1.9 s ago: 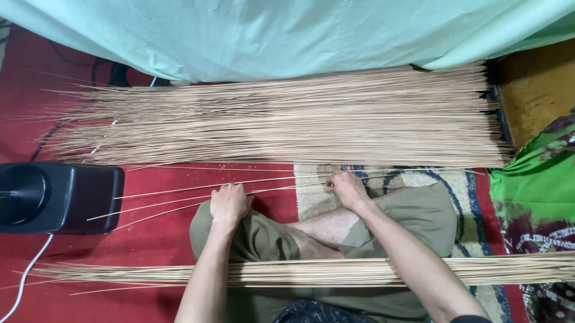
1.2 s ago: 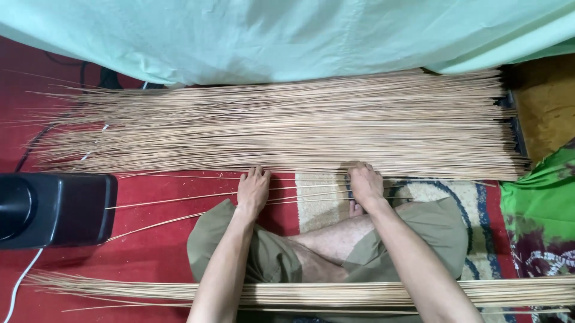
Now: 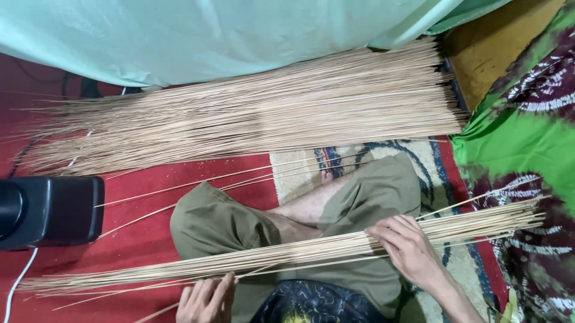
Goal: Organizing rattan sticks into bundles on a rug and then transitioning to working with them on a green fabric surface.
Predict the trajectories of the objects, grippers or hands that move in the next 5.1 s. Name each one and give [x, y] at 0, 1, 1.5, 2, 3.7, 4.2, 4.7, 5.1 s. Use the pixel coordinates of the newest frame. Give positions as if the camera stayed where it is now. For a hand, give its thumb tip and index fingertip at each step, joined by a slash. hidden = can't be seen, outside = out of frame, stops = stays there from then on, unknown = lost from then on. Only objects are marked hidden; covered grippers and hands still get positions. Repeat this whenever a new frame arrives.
bundle of rattan sticks: [301, 253] [308, 263] [276, 263] [237, 266] [230, 141] [261, 114] [317, 129] [293, 92]
left hand: [231, 279]/[230, 269] [273, 272]/[271, 247] [250, 250]/[239, 267] [284, 275]/[281, 236] [303, 288]/outside [324, 257]/[307, 277] [339, 275]/[319, 299] [331, 266]/[315, 285]
right hand: [378, 240]/[369, 233] [367, 268]/[362, 238] [380, 244]/[384, 243] [355, 228]/[351, 228] unknown

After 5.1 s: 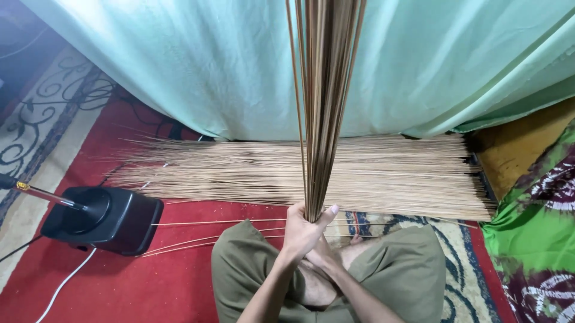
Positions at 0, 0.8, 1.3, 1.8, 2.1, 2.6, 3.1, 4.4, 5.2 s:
bundle of rattan sticks: [328, 103] [260, 112] [138, 295] outside outside outside [23, 314] [231, 152] [231, 152]
small bunch of three rattan sticks: [272, 229] [272, 229] [272, 229] [272, 229] [272, 229] [272, 229] [272, 229] [282, 186] [284, 187]
left hand: [336, 209]/[322, 220] [317, 201]/[305, 220] [241, 250]/[243, 265] [191, 298]/outside [184, 304]/[181, 308] [189, 301]/[178, 309] [179, 302]/[167, 314] [299, 206]/[302, 187] [303, 202]/[302, 195]
right hand: [333, 297]/[335, 298] [300, 230]/[301, 230] [284, 244]/[300, 252] [300, 289]/[299, 286] [293, 303]/[291, 301] outside/[224, 321] [204, 322]/[205, 311] [343, 203]/[342, 182] [359, 192]/[357, 188]

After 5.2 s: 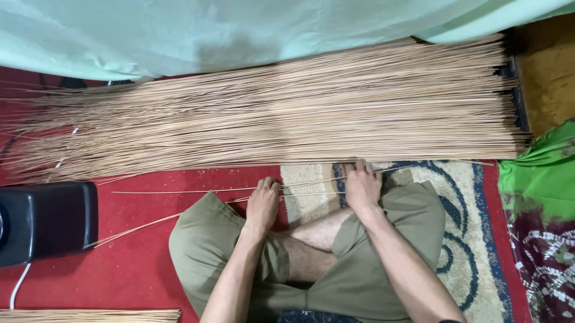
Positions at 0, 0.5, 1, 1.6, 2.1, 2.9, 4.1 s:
small bunch of three rattan sticks: [252, 193] [256, 193] [258, 189] [254, 181] [413, 186] outside outside
left hand: [279, 201]/[278, 191] [276, 196]/[275, 194] [263, 187]/[265, 187] [278, 183]/[278, 178] [458, 256]/[464, 254] outside [540, 303]/[541, 300]
right hand: [349, 179]/[347, 172] [334, 185]/[329, 181] [332, 194]/[333, 182] [361, 187]/[363, 184] outside outside outside

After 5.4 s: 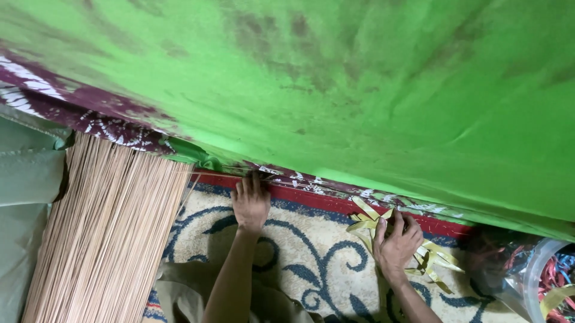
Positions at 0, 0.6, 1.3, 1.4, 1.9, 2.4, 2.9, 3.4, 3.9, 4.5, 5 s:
small bunch of three rattan sticks: [283, 180] [291, 188] stops
left hand: [261, 183]/[254, 170] [278, 193]/[263, 179] [295, 224]/[282, 202] [298, 231]/[283, 206] [339, 291]/[306, 234] [275, 234]/[282, 243] [235, 268]/[242, 273] outside outside outside outside
right hand: [381, 219]/[396, 208] [381, 223]/[396, 212] [349, 208]/[357, 204] [340, 206]/[345, 204] [294, 203]/[293, 200] [303, 235]/[309, 216] [288, 230]/[293, 222] [153, 294]/[142, 285] [152, 289]/[145, 285] [142, 286]/[140, 285] [151, 277]/[150, 276]

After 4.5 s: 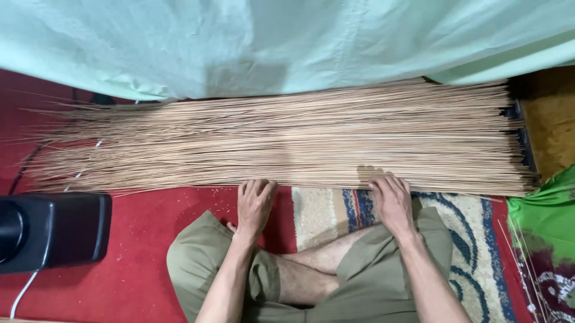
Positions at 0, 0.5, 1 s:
single thin rattan stick: [301, 186] [282, 192] [290, 232]
left hand: [276, 188]/[277, 185] [265, 194]/[267, 193] [247, 241]/[252, 226]
right hand: [370, 185]/[368, 183] [370, 186]/[369, 185] [384, 232]/[382, 222]

